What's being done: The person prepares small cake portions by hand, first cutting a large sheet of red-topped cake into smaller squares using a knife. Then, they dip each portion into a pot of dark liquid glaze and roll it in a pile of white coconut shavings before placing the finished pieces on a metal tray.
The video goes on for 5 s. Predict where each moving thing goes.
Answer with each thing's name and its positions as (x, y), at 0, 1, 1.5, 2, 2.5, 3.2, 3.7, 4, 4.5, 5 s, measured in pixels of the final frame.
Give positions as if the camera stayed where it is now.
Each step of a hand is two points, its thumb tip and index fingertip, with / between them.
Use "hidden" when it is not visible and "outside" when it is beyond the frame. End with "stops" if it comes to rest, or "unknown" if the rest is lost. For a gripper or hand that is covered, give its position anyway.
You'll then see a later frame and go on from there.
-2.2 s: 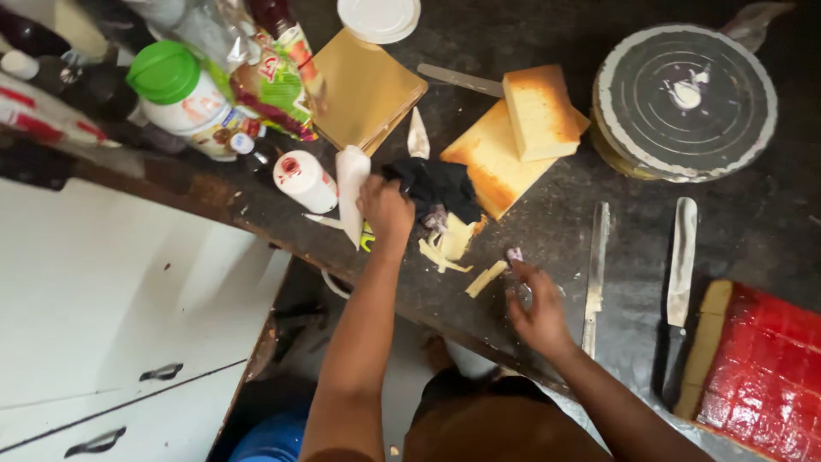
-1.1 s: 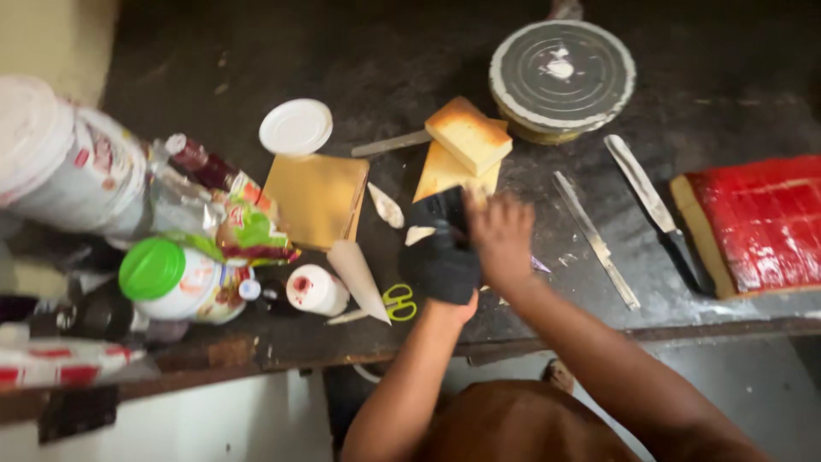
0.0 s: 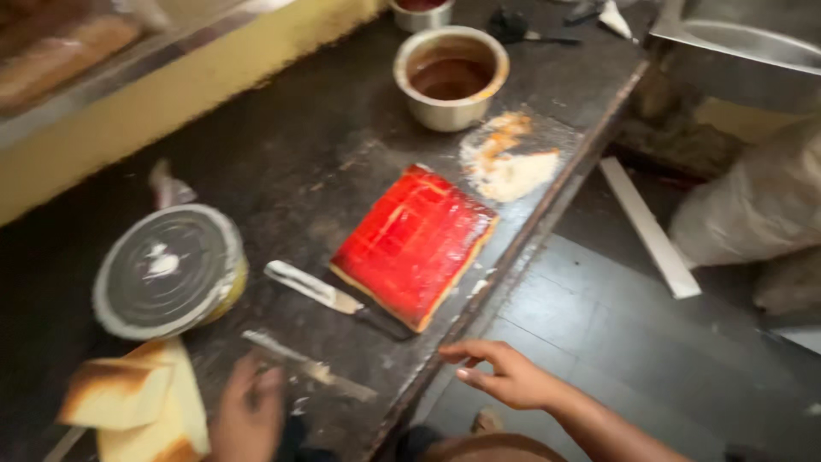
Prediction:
black cloth: (295, 440) (292, 383) (291, 357) (291, 357) (291, 357) (291, 357) (291, 357) (291, 357) hidden hidden
left hand: (290, 378)/(281, 355) (611, 124)/(618, 72) (540, 87)/(515, 92) (522, 202)/(485, 223) (542, 238)/(501, 241) (466, 457)/(429, 425) outside outside outside outside
right hand: (459, 372)/(439, 351) (628, 103)/(582, 118) (574, 126)/(530, 106) (549, 133)/(506, 197) (540, 215)/(499, 240) (512, 381)/(472, 421) outside outside outside outside

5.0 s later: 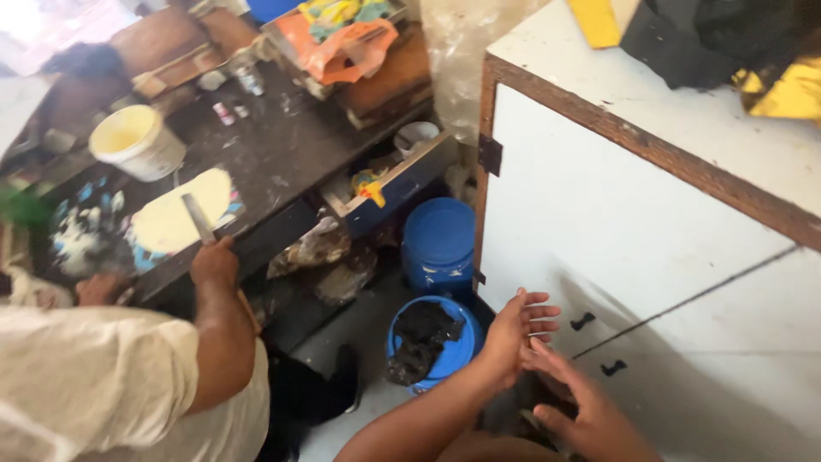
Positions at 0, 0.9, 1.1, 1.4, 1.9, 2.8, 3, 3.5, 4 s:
rectangular metal tray: (314, 45) (314, 45) (314, 45) outside outside outside outside outside outside
orange dotted bag with yellow and green rags: (340, 32) (340, 32) (340, 32) (340, 32) (340, 32) (353, 74) (356, 64) (365, 23) outside
left hand: (520, 294)/(548, 300) (369, 122)/(378, 128) (307, 69)/(310, 75) (275, 14)/(283, 20) (294, 31)/(296, 25) (343, 107)/(313, 94) (335, 113)/(307, 93) (277, 98)/(232, 90) (254, 70)/(191, 58)
right hand: (535, 413)/(537, 347) (553, 192)/(573, 158) (531, 114)/(546, 77) (508, 93)/(521, 47) unknown

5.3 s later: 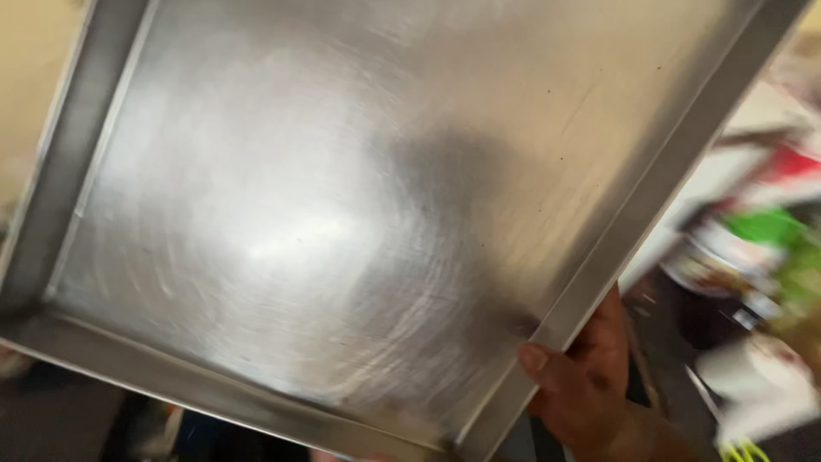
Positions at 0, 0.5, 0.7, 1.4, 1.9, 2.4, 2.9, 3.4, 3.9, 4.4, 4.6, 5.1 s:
rectangular metal tray: (372, 205) outside outside outside hidden outside hidden hidden hidden hidden hidden hidden
left hand: (358, 351)/(336, 285) (620, 453)/(644, 396) outside outside outside outside unknown
right hand: (531, 351)/(561, 259) outside outside outside unknown

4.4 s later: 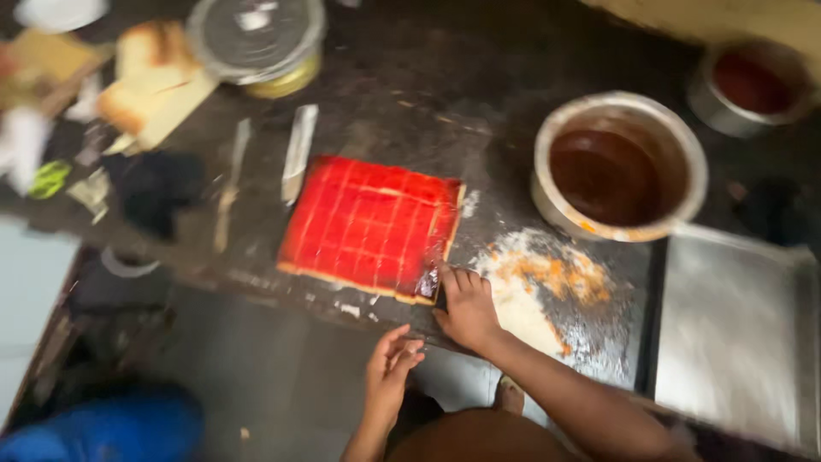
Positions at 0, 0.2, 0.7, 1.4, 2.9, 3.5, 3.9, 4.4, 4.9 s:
large metal pot of dark glaze: (618, 167) (618, 167) (618, 167) (616, 148) (599, 144) stops
small red-topped cake piece: (430, 285) (430, 285) (430, 285) (430, 285) (430, 285) (456, 280) (599, 140) (569, 150) (592, 165)
left hand: (412, 346)/(408, 326) (400, 314)/(406, 297) (532, 205)/(514, 202) (553, 188)/(546, 199) (439, 248)/(432, 229) (432, 318)/(424, 299) (480, 313)/(481, 302) (491, 296)/(490, 284) (485, 276)/(488, 266)
right hand: (442, 308)/(451, 257) (506, 273)/(548, 252) (661, 222)/(683, 222) (648, 217)/(647, 216) (501, 290)/(517, 250) (465, 298)/(487, 256) (591, 159)/(612, 116) (574, 170)/(578, 148) (581, 162)/(588, 140)

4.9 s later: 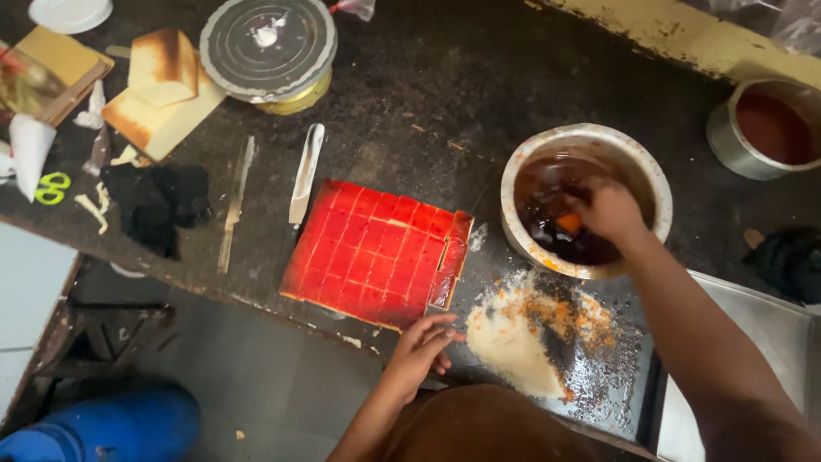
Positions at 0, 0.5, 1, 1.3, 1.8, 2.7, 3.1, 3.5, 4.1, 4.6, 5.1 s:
small red-topped cake piece: (570, 222) (568, 206) (572, 210) (563, 214) (562, 220) (568, 213) (579, 206) (591, 197) (616, 180) (590, 180) (541, 254)
left hand: (448, 333)/(454, 320) (460, 320)/(466, 310) (463, 316)/(468, 307) (463, 316)/(470, 308) (456, 321)/(463, 314) (450, 322)/(459, 314) (456, 329)/(464, 316) (459, 328)/(469, 319) (466, 317)/(476, 309) (469, 332)/(477, 320) (454, 336)/(464, 326)
right hand: (561, 213)/(571, 190) (574, 211)/(590, 172) (564, 209)/(582, 182) (562, 216)/(575, 182) (558, 227)/(571, 197) (564, 218)/(582, 200) (550, 225)/(569, 194) (549, 235)/(559, 201) (620, 184)/(638, 161) (592, 179)/(600, 159) (535, 262)/(548, 240)

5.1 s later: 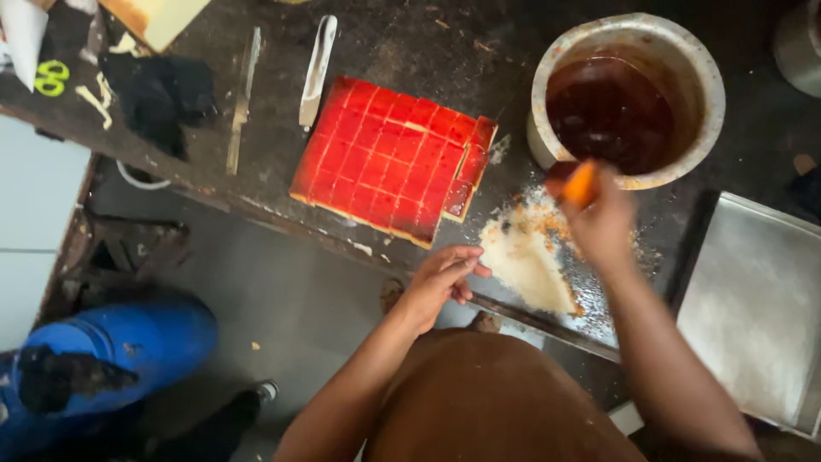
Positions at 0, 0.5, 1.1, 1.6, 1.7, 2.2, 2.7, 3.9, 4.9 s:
small red-topped cake piece: (573, 184) (511, 236) (483, 242) (477, 246) (475, 249) (480, 241) (495, 254) outside outside
small red-topped cake piece: (458, 201) (458, 201) (458, 201) (458, 201) (458, 201) (458, 201) (458, 201) hidden (571, 211)
left hand: (470, 262)/(481, 255) (426, 266)/(441, 262) (416, 271)/(432, 268) (414, 273)/(429, 269) (413, 272)/(429, 269) (414, 273)/(430, 270) (423, 277)/(436, 275) (564, 293)/(567, 287) (412, 243)/(420, 236)
right hand: (563, 194)/(581, 170) (509, 241)/(541, 214) (483, 247)/(498, 234) (482, 249)/(501, 229) (473, 254)/(502, 223) (477, 250)/(503, 219) (498, 261)/(507, 228) (781, 252)/outside (572, 209)/(634, 179)

